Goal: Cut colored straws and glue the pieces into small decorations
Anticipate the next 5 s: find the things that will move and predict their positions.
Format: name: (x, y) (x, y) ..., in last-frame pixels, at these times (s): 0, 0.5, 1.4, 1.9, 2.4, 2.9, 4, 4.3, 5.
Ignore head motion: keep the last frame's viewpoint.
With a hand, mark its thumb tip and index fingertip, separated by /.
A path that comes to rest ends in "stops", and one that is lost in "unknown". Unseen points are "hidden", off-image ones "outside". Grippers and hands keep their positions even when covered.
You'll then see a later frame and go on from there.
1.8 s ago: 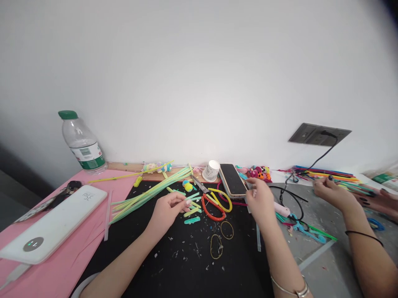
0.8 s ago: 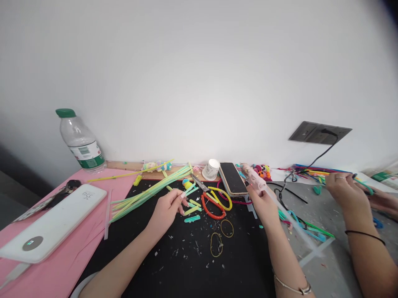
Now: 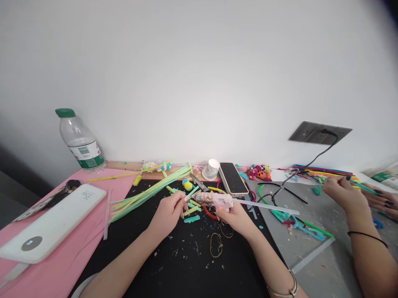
pink hot glue gun: (218, 200) (218, 200) (220, 198) (221, 197) (222, 197) (230, 192) (266, 197) stops
small mint green craft piece: (192, 194) (192, 193) (191, 193) (191, 193) (191, 193) (190, 192) (197, 200) (196, 205) (197, 207)
left hand: (187, 196)/(186, 208) (187, 197)/(186, 209) (186, 197)/(186, 208) (186, 196)/(185, 208) (186, 196)/(184, 207) (184, 196)/(184, 207) (190, 201)/(189, 213) (193, 203)/(191, 217) (194, 204)/(190, 219)
right hand: (214, 208)/(209, 204) (214, 208)/(209, 205) (216, 206)/(211, 200) (217, 205)/(212, 200) (218, 203)/(219, 208) (225, 197)/(221, 193) (231, 191)/(231, 178) (201, 207)/(195, 199) (202, 205)/(199, 206)

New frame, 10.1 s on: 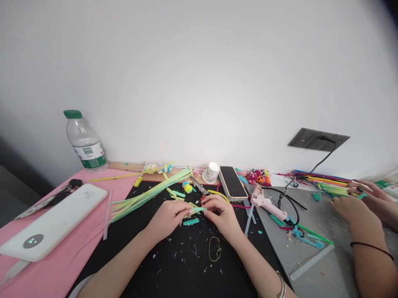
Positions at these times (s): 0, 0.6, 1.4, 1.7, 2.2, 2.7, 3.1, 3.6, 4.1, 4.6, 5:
small yellow-green craft piece: (176, 194) (176, 194) (180, 196) (190, 204) (187, 200) (195, 210) (195, 210) (198, 209) (197, 205) (199, 211) (200, 216)
left hand: (189, 209)/(194, 215) (189, 205)/(190, 202) (178, 195)/(180, 196) (189, 204)/(195, 203) (184, 200)/(189, 194) (195, 208)/(193, 217) (195, 208)/(190, 218) (195, 208)/(194, 216) (192, 205)/(194, 212) (194, 209)/(192, 216) (195, 216)/(193, 224)
right hand: (204, 211)/(202, 211) (205, 208)/(204, 209) (208, 203)/(202, 198) (202, 209)/(198, 201) (202, 215)/(199, 214) (202, 213)/(198, 212) (205, 209)/(204, 213) (206, 206)/(207, 211) (204, 210)/(201, 201) (206, 206)/(208, 212) (208, 206)/(210, 213)

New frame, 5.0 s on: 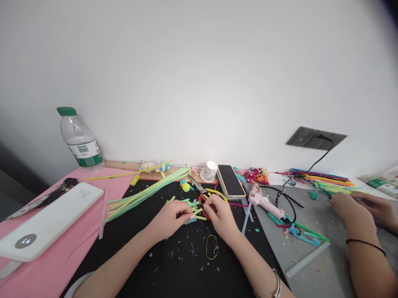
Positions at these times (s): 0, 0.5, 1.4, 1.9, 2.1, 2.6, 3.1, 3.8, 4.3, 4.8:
pink hot glue gun: (261, 200) (261, 200) (257, 182) (233, 188) (231, 191) (219, 198) (220, 198) (219, 198) (217, 203) (220, 198)
small yellow-green craft piece: (198, 214) (189, 193) (187, 193) (187, 192) (184, 187) (183, 183) (180, 182) (180, 182) (186, 188) (179, 184)
long dark green pipe cleaner: (311, 232) (311, 232) (244, 200) (218, 188) (213, 195) (202, 203) (201, 204) (198, 213) (198, 221) (196, 212)
left hand: (193, 214)/(190, 223) (182, 197)/(185, 202) (181, 196)/(182, 203) (180, 196)/(182, 203) (178, 193)/(181, 198) (180, 189)/(182, 192) (178, 187)/(180, 190) (179, 188)/(180, 191) (183, 192)/(185, 198) (177, 188)/(178, 195)
right hand: (205, 204)/(208, 211) (253, 186)/(251, 183) (254, 190)/(259, 184) (227, 196)/(226, 202) (224, 198)/(221, 203) (214, 205)/(208, 201) (217, 205)/(208, 197) (215, 206)/(210, 198) (214, 211)/(206, 202) (218, 205)/(210, 196)

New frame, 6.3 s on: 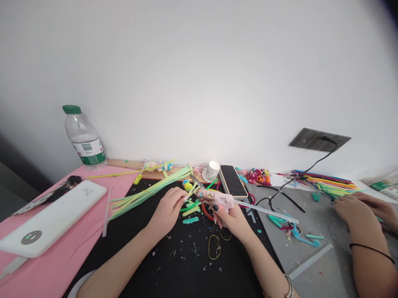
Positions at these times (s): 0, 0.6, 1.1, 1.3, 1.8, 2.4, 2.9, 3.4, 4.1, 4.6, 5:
pink hot glue gun: (220, 199) (221, 198) (223, 197) (222, 197) (226, 193) (265, 190) (259, 198) (266, 204) stops
small yellow-green craft piece: (191, 192) (191, 192) (191, 192) (191, 192) (191, 191) (190, 190) (191, 192) (196, 205) (198, 205) (197, 206) (196, 208)
left hand: (186, 196)/(189, 204) (186, 196)/(187, 203) (186, 195)/(187, 203) (185, 196)/(186, 203) (185, 195)/(186, 202) (184, 195)/(186, 201) (185, 196)/(186, 203) (193, 205)/(192, 214) (192, 204)/(190, 214) (194, 210)/(195, 206) (193, 208)/(196, 209)
right hand: (214, 207)/(208, 201) (215, 205)/(210, 204) (216, 203)/(215, 213) (216, 202)/(216, 212) (220, 199)/(223, 214) (269, 199)/(266, 196) (271, 195)/(269, 185) (203, 206)/(196, 196) (203, 205)/(199, 204) (203, 205)/(200, 205) (202, 206)/(198, 207)

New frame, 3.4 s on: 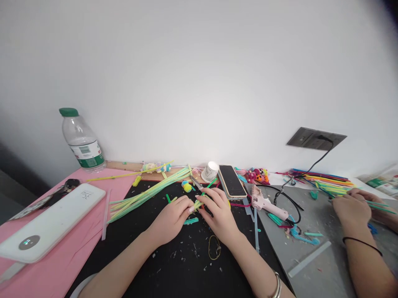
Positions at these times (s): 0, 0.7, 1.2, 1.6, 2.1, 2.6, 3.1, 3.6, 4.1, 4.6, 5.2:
left hand: (192, 205)/(192, 215) (192, 205)/(190, 215) (194, 210)/(194, 207) (192, 209)/(196, 210) (193, 210)/(196, 210) (192, 209)/(195, 210) (190, 204)/(191, 211) (192, 205)/(187, 215) (193, 206)/(188, 216) (193, 209)/(197, 207) (193, 209)/(195, 210)
right hand: (203, 207)/(195, 197) (203, 206)/(199, 205) (203, 206)/(199, 206) (202, 207)/(198, 208) (201, 208)/(197, 208) (203, 207)/(200, 208) (202, 208)/(198, 205) (202, 208)/(197, 205) (202, 207)/(198, 207) stops

